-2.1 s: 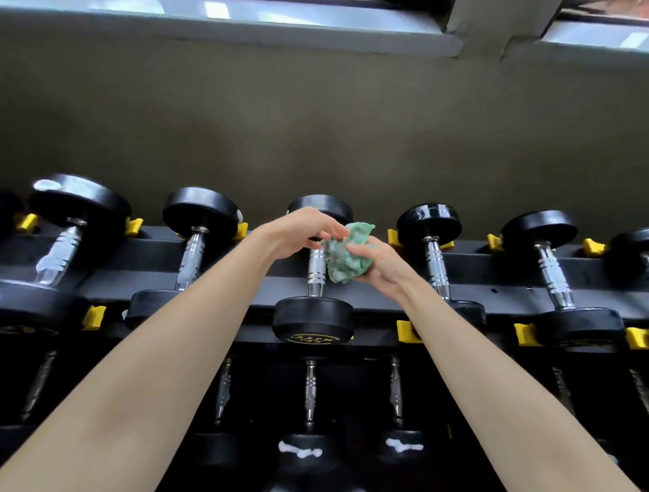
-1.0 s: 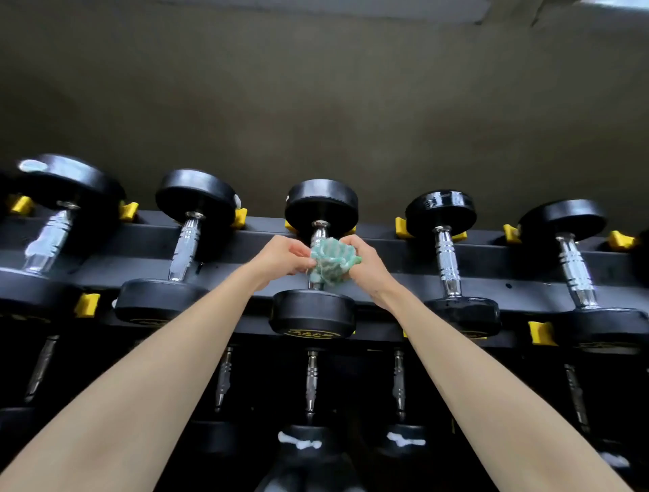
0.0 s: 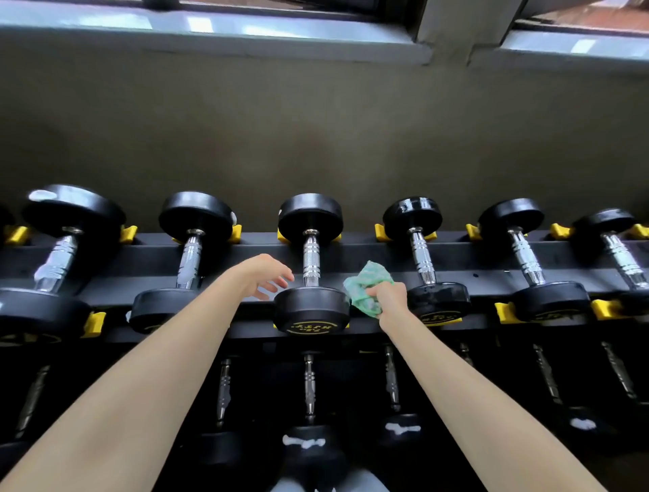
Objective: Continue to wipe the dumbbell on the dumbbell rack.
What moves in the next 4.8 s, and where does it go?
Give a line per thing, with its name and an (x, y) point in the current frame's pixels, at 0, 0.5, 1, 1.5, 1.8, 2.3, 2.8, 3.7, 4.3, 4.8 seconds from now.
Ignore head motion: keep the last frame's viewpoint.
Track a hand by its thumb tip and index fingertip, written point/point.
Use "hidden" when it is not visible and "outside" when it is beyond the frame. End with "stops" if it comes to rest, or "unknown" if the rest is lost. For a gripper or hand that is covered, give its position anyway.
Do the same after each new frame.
green and white striped towel: (366, 286) (354, 289) (352, 239) (322, 185) (269, 173) (261, 222) (275, 203) (355, 218) (305, 198) (511, 249)
left hand: (291, 278)/(293, 284) (282, 286)/(288, 291) (277, 278)/(286, 290) (287, 239)/(289, 246) (299, 241)/(294, 260) (311, 245)/(305, 264) (311, 244)/(304, 269) (313, 248)/(306, 249) (295, 257)/(301, 252) (473, 214)/(499, 212)
right hand: (362, 295)/(372, 286) (352, 305)/(366, 295) (346, 249)/(359, 238) (328, 197)/(332, 180) (282, 178)/(269, 164) (275, 219)/(258, 221) (291, 196)/(272, 198) (358, 229)/(360, 217) (315, 213)/(308, 198) (536, 254)/(527, 238)

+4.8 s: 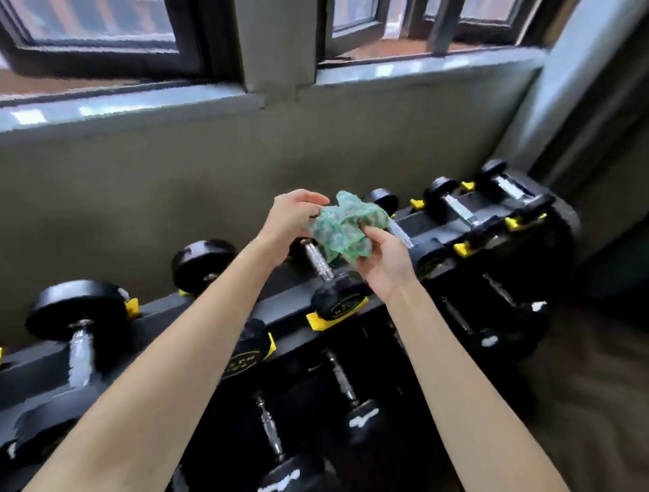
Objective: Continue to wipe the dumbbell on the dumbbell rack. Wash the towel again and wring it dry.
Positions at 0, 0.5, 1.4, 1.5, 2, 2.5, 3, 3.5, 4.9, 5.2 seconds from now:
green and white striped towel: (346, 228) outside outside outside outside outside outside outside outside outside
left hand: (311, 213)/(327, 205) outside outside outside outside outside outside outside outside outside
right hand: (362, 226)/(349, 217) outside outside outside outside outside outside outside outside outside

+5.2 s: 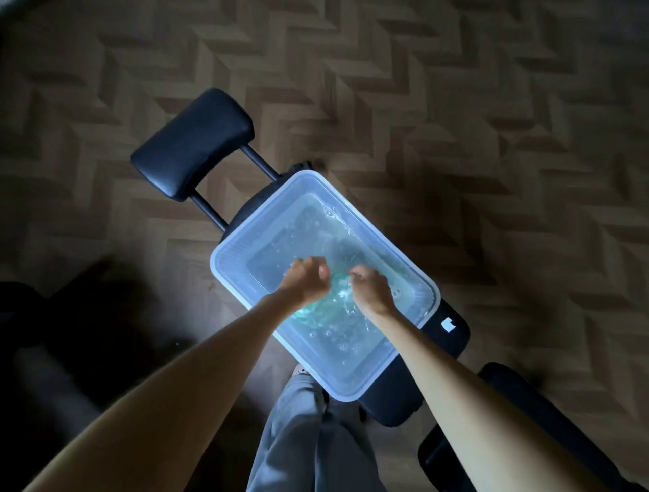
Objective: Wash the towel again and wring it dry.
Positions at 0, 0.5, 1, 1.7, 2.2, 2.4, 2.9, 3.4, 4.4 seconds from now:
green and white striped towel: (335, 294) (345, 262) (345, 282) (341, 271) (342, 282) (340, 278) (340, 277) (346, 270) (325, 221)
left hand: (319, 275)/(326, 277) (318, 297)/(336, 257) (309, 273)/(319, 253) (326, 253)/(331, 261) (324, 258)/(335, 271) (328, 257)/(337, 268) (330, 264)/(337, 269) (335, 239)/(342, 262) (285, 232)/(273, 207)
right hand: (357, 276)/(349, 274) (349, 255)/(340, 251) (376, 309)/(368, 290) (348, 253)/(335, 264) (350, 268)/(337, 276) (348, 261)/(341, 273) (352, 251)/(342, 259) (357, 245)/(330, 255) (332, 247)/(341, 201)

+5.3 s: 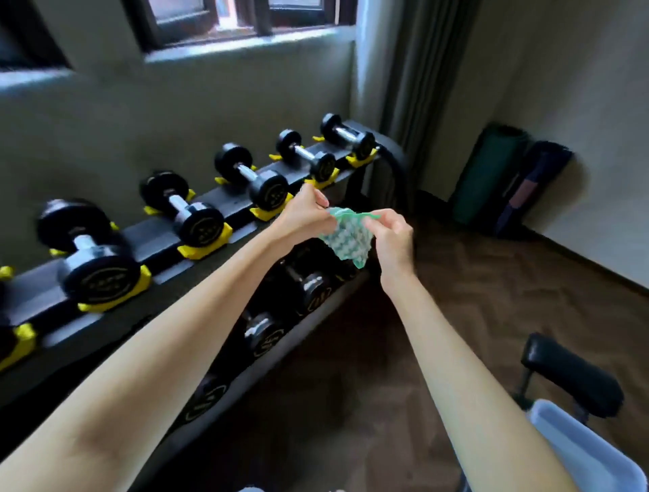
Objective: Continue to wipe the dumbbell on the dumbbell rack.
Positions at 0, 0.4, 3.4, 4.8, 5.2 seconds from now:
green and white striped towel: (349, 235) (86, 282) outside outside outside
left hand: (334, 225)/(329, 208) (85, 271)/(87, 276) outside outside outside
right hand: (365, 221)/(363, 221) (87, 244)/(76, 248) outside outside outside

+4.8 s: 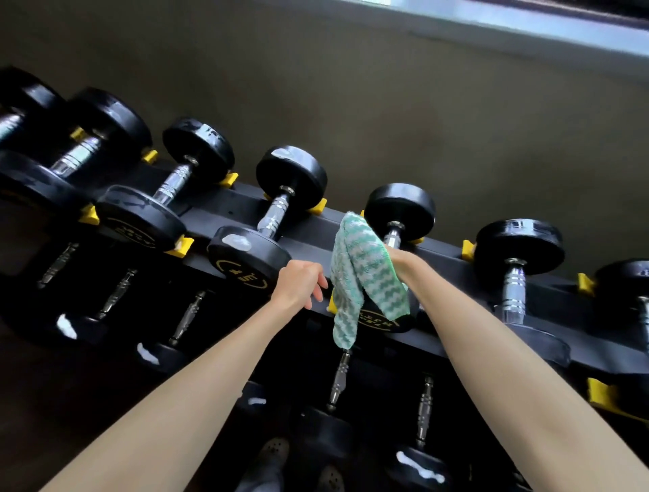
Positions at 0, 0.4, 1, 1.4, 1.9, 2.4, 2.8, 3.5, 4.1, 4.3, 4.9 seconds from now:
green and white striped towel: (363, 274) (417, 287) (440, 308) (460, 327) (384, 234) (375, 265) (389, 268) (419, 268) (399, 235) (397, 240) (392, 257)
left hand: (315, 274)/(325, 289) (328, 280)/(337, 285) (409, 244)/(411, 276) (405, 245)/(407, 257) (339, 163)/(355, 157) (326, 240)/(334, 248) (329, 271)/(333, 272) (357, 240)/(346, 209) (344, 222)/(352, 209) (358, 238)/(363, 222) (362, 253)/(372, 241)
right hand: (366, 251)/(359, 255) (432, 274)/(431, 285) unknown

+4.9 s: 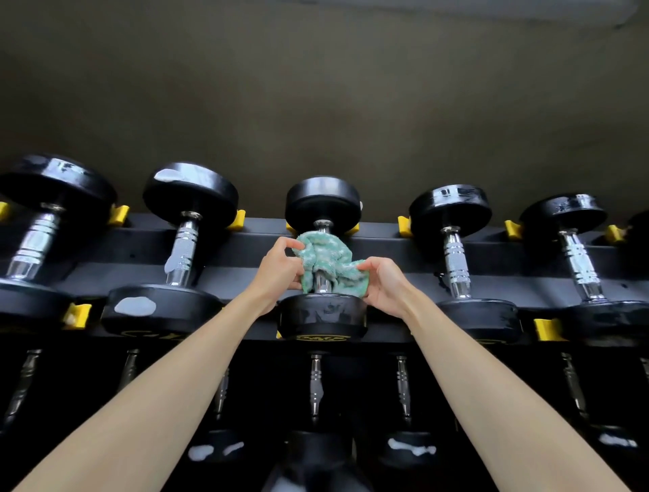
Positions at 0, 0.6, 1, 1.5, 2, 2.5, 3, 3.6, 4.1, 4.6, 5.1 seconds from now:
green and white striped towel: (330, 261) (337, 269) (337, 220) (328, 248) (328, 268) (341, 265) (339, 233) (350, 243) (344, 236) (325, 211) (288, 197)
left hand: (296, 267)/(304, 249) (298, 272)/(309, 246) (280, 223)/(296, 198) (295, 267)/(300, 247) (292, 280)/(306, 263) (309, 273)/(322, 247) (292, 211)/(306, 196) (339, 227)/(349, 222) (325, 218)/(329, 212) (280, 189)/(286, 171) (244, 191)/(252, 171)
right hand: (358, 271)/(344, 269) (362, 263)/(351, 265) (383, 230)/(376, 227) (352, 259)/(337, 252) (349, 278)/(346, 277) (372, 271)/(351, 268) (408, 238)/(403, 223) (372, 213)/(361, 212) (382, 214)/(365, 210) (369, 187)/(363, 184) (310, 182)/(309, 183)

